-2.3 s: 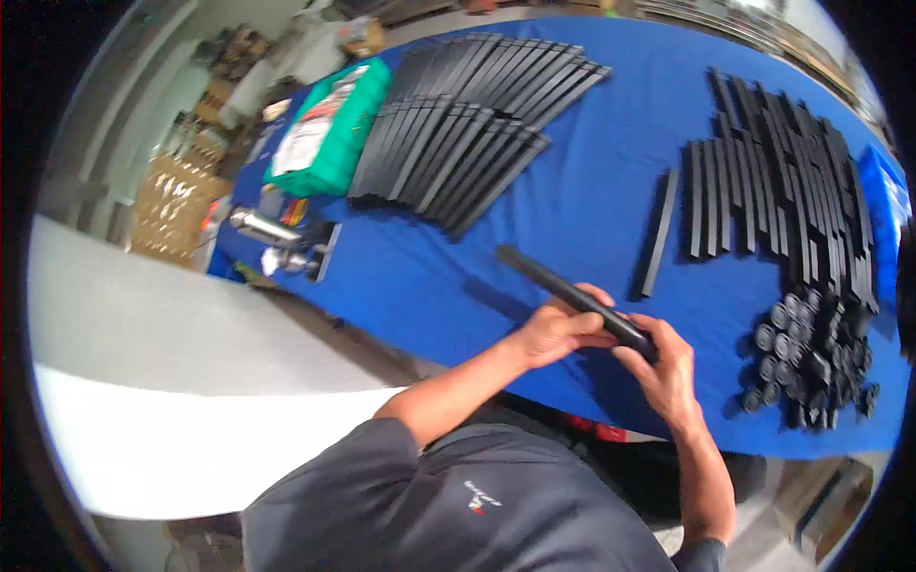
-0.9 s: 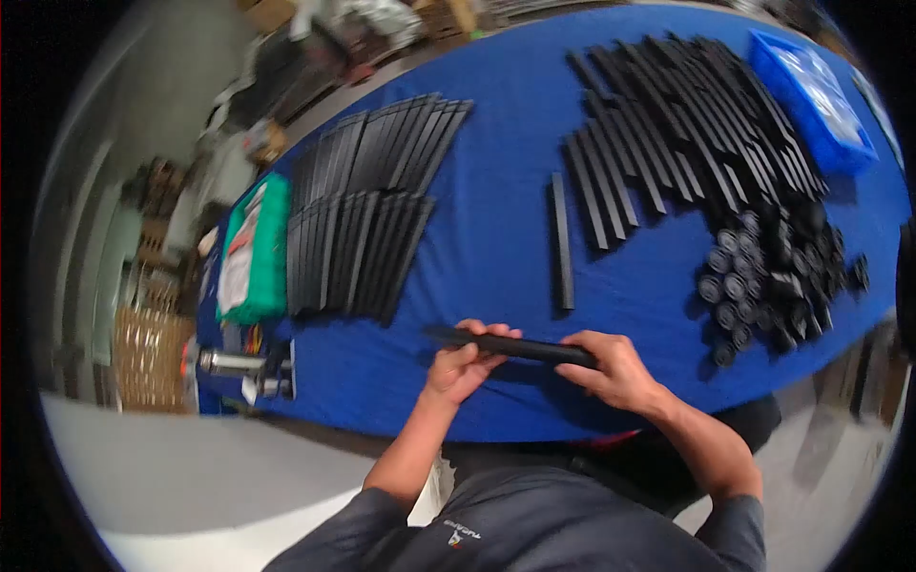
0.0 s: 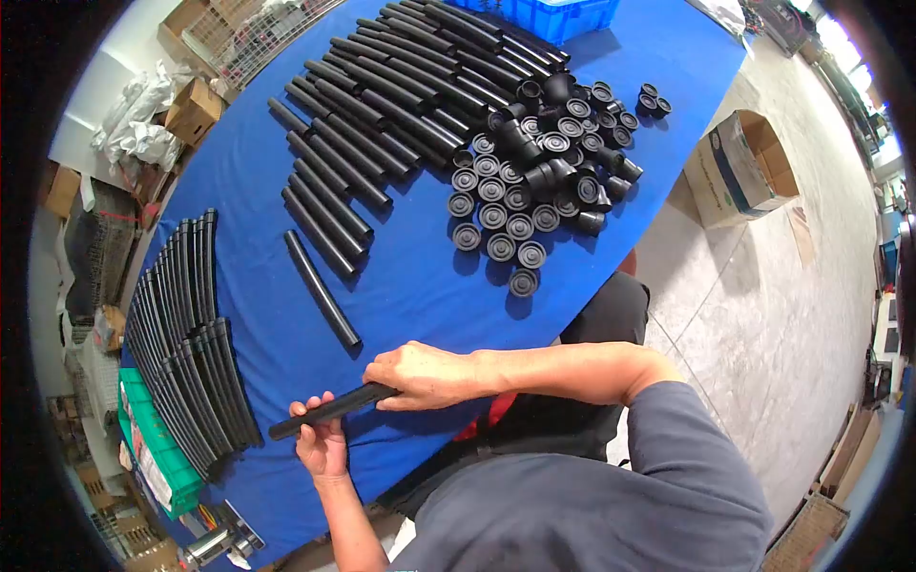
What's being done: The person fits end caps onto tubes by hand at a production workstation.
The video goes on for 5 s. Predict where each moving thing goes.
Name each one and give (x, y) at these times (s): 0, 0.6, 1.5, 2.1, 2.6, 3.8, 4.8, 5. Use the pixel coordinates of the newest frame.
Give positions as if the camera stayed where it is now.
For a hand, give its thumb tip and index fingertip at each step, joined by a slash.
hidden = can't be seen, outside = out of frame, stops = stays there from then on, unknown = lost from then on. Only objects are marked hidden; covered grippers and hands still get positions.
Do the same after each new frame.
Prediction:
right hand: (387, 404)/(383, 386) (385, 405)/(378, 387) (381, 411)/(375, 389) (379, 411)/(377, 388) (378, 413)/(376, 392) (380, 409)/(369, 385) (380, 415)/(366, 392) (380, 415)/(372, 393)

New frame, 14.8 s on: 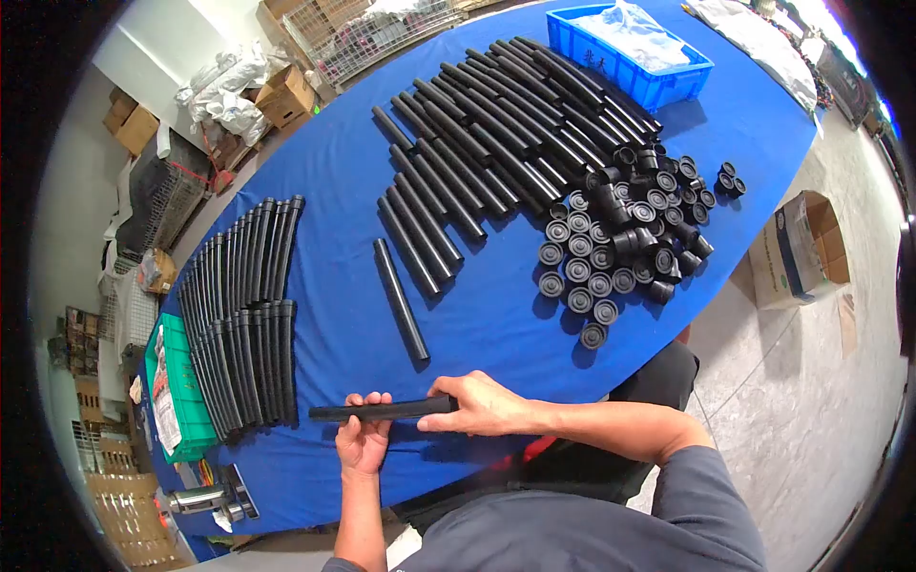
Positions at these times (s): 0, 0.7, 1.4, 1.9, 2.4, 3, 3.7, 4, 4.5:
black tube with end cap: (384, 410) (377, 413) (412, 431) (408, 422) (299, 234) (292, 240) (295, 248) stops
left hand: (351, 420)/(355, 401) (360, 425)/(359, 404) (405, 453)/(410, 427) (410, 436)/(402, 411) (308, 241)/(294, 230) (303, 239)/(293, 235) (335, 328)/(321, 317) (277, 459)/(276, 460) (234, 505)/(231, 522)
right hand: (428, 420)/(436, 401) (424, 416)/(426, 404) (446, 419)/(431, 403) (441, 407)/(420, 375) (446, 365)/(440, 342) (446, 363)/(441, 344) (449, 359)/(444, 345) (450, 354)/(445, 342) (462, 353)/(458, 343)

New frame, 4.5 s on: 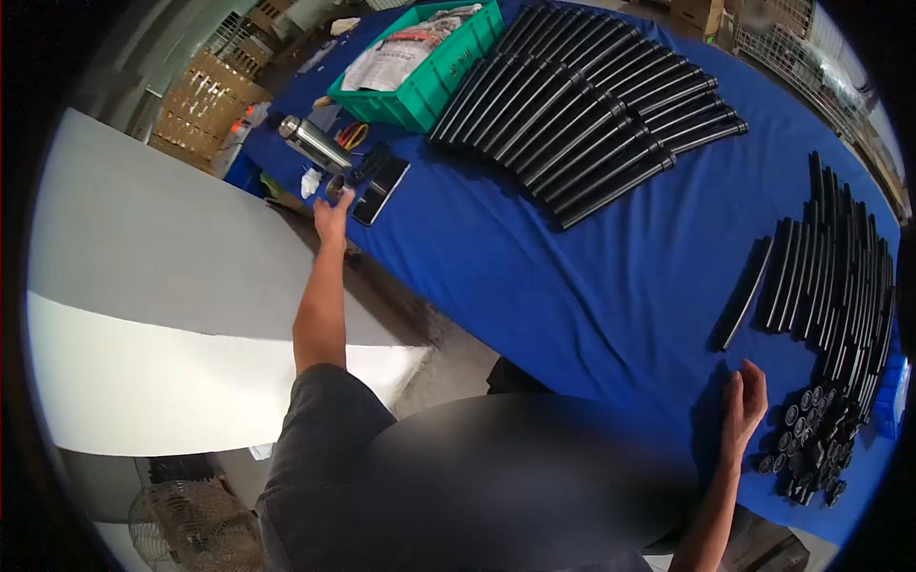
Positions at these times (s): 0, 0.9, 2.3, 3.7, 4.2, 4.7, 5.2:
stainless steel thermos cup: (339, 190) (386, 167) hidden (241, 108) (281, 121) stops
left hand: (352, 190)/(321, 197) (406, 185)/(375, 151) unknown

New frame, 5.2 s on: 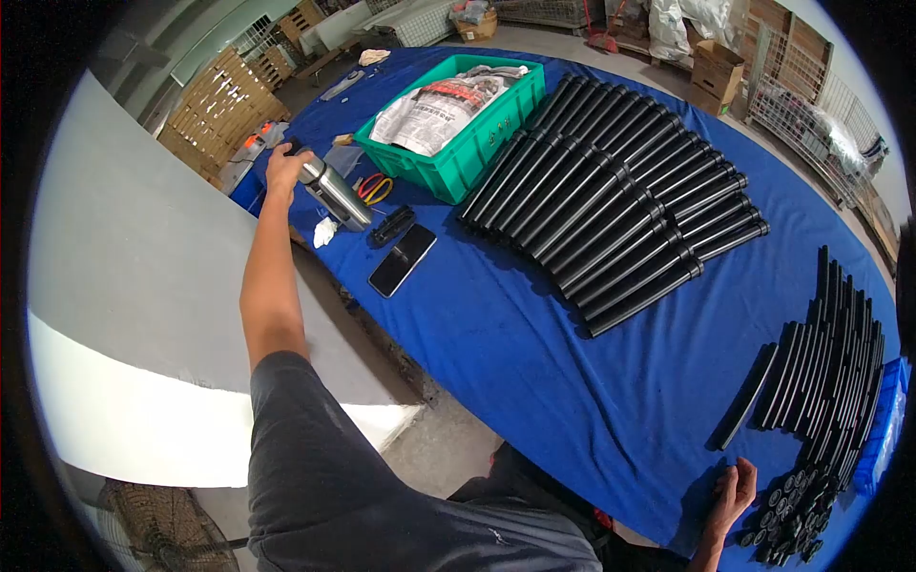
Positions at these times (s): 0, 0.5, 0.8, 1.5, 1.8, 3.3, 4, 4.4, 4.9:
stainless steel thermos cup: (306, 166) (311, 167) (318, 168) (329, 180) (322, 170) (328, 183) stops
handful of black end caps: hidden hidden hidden (810, 516) (810, 516) (805, 512) (762, 465) stops
left hand: (311, 153)/(291, 146) (314, 150)/(289, 150) (309, 146)/(301, 138) (309, 134)/(301, 126) (308, 129)/(306, 129) (293, 137)/(279, 132) (736, 347)/(743, 327) (730, 340)/(732, 324) (731, 345)/(732, 334)
right hand: (734, 469)/(736, 461) (732, 470)/(736, 463) (729, 470)/(732, 464) (753, 487)/(760, 481) (783, 509)/(796, 503) (793, 527)/(812, 492) (742, 489)/(758, 461) (787, 521)/(815, 501) (788, 526)/(817, 509)

